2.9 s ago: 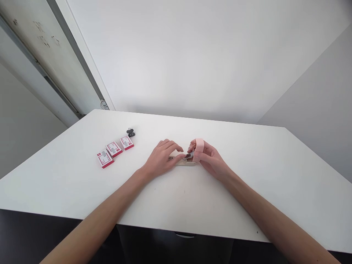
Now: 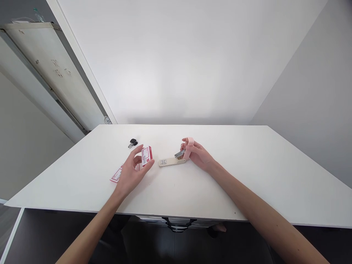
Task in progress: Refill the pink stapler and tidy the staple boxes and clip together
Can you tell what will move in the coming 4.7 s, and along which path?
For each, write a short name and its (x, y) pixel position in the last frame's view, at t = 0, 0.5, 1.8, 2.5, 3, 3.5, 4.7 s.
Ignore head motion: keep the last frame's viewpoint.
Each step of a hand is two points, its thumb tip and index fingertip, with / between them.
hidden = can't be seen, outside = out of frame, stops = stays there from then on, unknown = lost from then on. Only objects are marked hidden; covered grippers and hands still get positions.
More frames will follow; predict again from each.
left hand: (153, 160)/(144, 147) (153, 154)/(148, 142) (155, 155)/(158, 149) (148, 148)/(147, 150) (153, 153)/(148, 150) (139, 169)/(138, 159) (133, 170)/(131, 166)

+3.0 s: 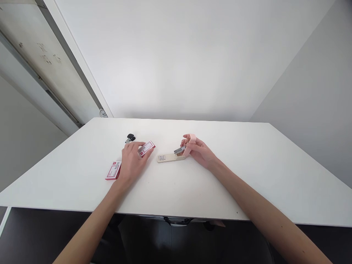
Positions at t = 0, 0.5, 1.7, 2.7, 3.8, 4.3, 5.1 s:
red and white staple box: hidden (129, 163) (130, 162) (152, 166) (150, 169) (156, 163) (156, 166)
left hand: (151, 149)/(146, 146) (136, 166)/(135, 156) (130, 168)/(128, 163) (155, 170)/(154, 160) (156, 174)/(153, 165) (149, 169)/(150, 163) (151, 171)/(156, 166)
right hand: (187, 144)/(184, 140) (187, 144)/(184, 141) (191, 140)/(186, 137) (199, 142)/(197, 139) (165, 171)/(159, 169) (166, 165)/(165, 165) (167, 166)/(165, 167)

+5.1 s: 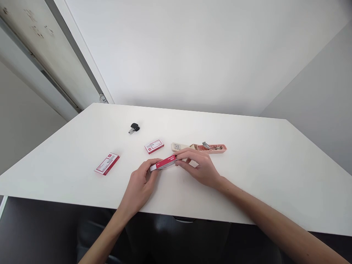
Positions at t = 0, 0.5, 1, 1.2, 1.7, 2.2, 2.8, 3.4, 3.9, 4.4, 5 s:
pink stapler: (200, 147) (200, 147) (200, 147) (200, 147) (200, 147) (200, 147) (200, 147) (200, 147) (200, 145) (193, 147) (191, 147)
red and white staple box: (164, 162) (166, 161) (167, 161) (170, 157) (170, 160) (167, 166) (129, 156) stops
strip of metal staples: hidden hidden (161, 171) (162, 171) (163, 172) hidden hidden (180, 146) (203, 128) (196, 133) (204, 129)
left hand: (158, 166)/(162, 160) (162, 167)/(163, 162) (166, 171)/(164, 162) (167, 171)/(162, 160) (161, 166)/(162, 168) (159, 170)/(159, 172) (128, 159)/(124, 153) (179, 148)/(184, 142) (181, 153)/(183, 149) stops
right hand: (178, 162)/(175, 163) (179, 160)/(176, 161) (179, 161)/(176, 160) (183, 154)/(180, 154) (181, 158)/(176, 146) (177, 167)/(170, 154) (172, 180)/(163, 178) (187, 151)/(179, 151) (204, 131)/(202, 128) (200, 134)/(197, 137) (206, 125)/(206, 129)

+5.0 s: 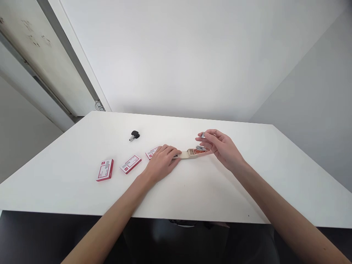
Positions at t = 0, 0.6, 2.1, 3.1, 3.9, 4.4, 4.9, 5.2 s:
pink stapler: (194, 153) (195, 152) (193, 153) (195, 151) (188, 156) (184, 156) (185, 155) (197, 158)
strip of metal staples: (203, 136) (207, 143) (198, 147) hidden hidden hidden hidden hidden
left hand: (179, 158)/(181, 155) (179, 159)/(180, 155) (179, 159)/(181, 156) (179, 159)/(180, 152) (182, 164)/(181, 144) (183, 165)/(180, 144) (181, 163)/(179, 144) (176, 165)/(175, 152)
right hand: (205, 132)/(205, 135) (206, 142)/(206, 138) (200, 146)/(199, 147) (216, 147)/(217, 138) (192, 153)/(192, 150) (182, 158)/(184, 153) (187, 158)/(187, 154) (202, 167)/(205, 162)

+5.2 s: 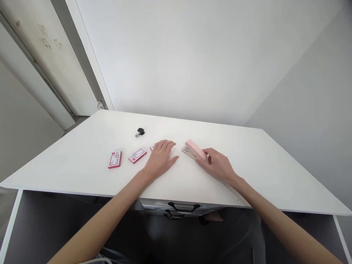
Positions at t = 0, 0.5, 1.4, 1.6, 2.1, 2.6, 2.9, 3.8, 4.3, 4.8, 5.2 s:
red and white staple box: (152, 148) (152, 148) (152, 148) (152, 148) (171, 145) (176, 148) (180, 153) (180, 152) hidden hidden hidden
red and white staple box: (137, 155) (137, 155) (147, 149) (151, 144) (167, 148) (172, 146) (176, 150) (177, 150) hidden hidden hidden
red and white staple box: (115, 159) (119, 158) (141, 151) (144, 146) (161, 150) hidden hidden hidden (187, 151) (185, 151) (184, 151)
left hand: (177, 156)/(177, 146) (134, 162)/(130, 148) (155, 154)/(148, 141) (156, 150)/(151, 138) (174, 157)/(170, 139) (183, 154)/(177, 137) (186, 159)/(182, 141) (188, 160)/(184, 137) (200, 161)/(196, 134) (188, 159)/(184, 137) (179, 145)/(175, 134)
right hand: (199, 159)/(201, 156) (202, 167)/(202, 160) (202, 165)/(203, 162) (202, 165)/(202, 161) (199, 165)/(198, 158) (196, 161)/(195, 154) stops

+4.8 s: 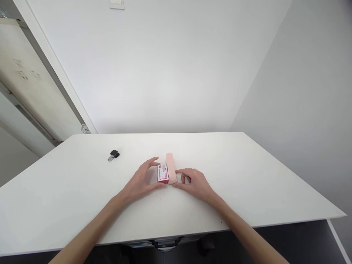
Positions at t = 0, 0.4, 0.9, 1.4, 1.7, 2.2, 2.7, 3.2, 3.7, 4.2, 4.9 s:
black clip: (114, 154) (114, 154) (113, 155) (117, 156) (142, 157) (161, 160) stops
left hand: (164, 184)/(159, 159) (153, 170)/(150, 156) (120, 160)/(122, 160) (119, 163)/(116, 154) (135, 168)/(140, 155) (148, 172)/(153, 152) (150, 174)/(154, 153) (152, 192)/(151, 159) (160, 188)/(156, 159) (165, 189)/(159, 160) (158, 188)/(152, 161)
right hand: (174, 184)/(173, 175) (174, 185)/(173, 175) (180, 177)/(181, 171) (182, 173)/(183, 171) (182, 173)/(182, 172) (182, 172)/(182, 172) (181, 173)/(181, 173) (172, 187)/(172, 176) (172, 186)/(172, 179) (175, 186)/(174, 177) (179, 179)/(181, 170)

